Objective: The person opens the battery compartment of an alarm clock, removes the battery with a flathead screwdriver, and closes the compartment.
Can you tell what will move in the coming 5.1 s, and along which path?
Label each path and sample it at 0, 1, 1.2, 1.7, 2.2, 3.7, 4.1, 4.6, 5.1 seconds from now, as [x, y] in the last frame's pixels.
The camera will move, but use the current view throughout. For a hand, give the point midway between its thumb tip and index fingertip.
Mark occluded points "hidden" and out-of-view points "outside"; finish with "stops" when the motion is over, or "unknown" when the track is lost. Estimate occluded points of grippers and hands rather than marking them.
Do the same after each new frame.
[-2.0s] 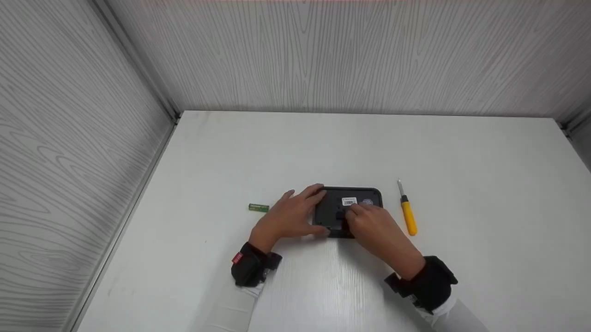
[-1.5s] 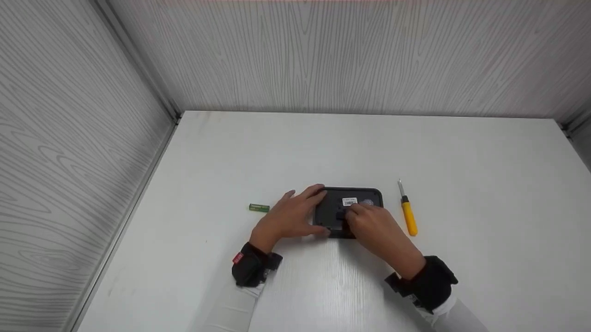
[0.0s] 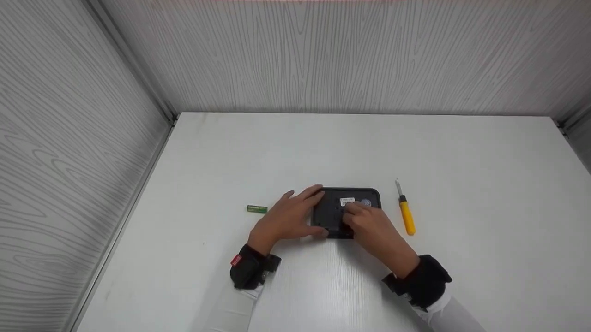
right hand: [343, 216] [344, 218] [344, 220] [342, 218] [345, 210] [364, 206] [365, 206] [367, 202] [370, 198]

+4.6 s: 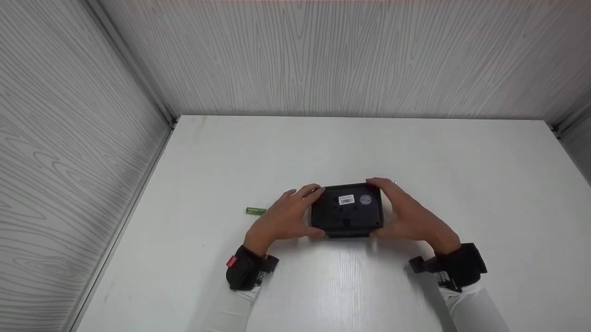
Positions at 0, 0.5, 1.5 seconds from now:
black alarm clock: [347, 209] [350, 208] [359, 204]
right hand: [366, 204] [369, 200] [375, 195]

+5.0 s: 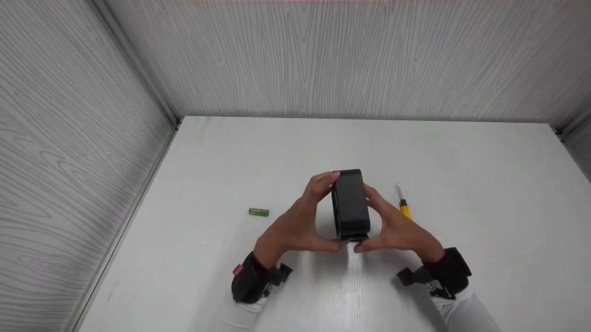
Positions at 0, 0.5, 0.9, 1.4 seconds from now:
left hand: [338, 204] [337, 204] [334, 199] [328, 194]
right hand: [350, 212] [351, 207] [359, 202] [368, 198]

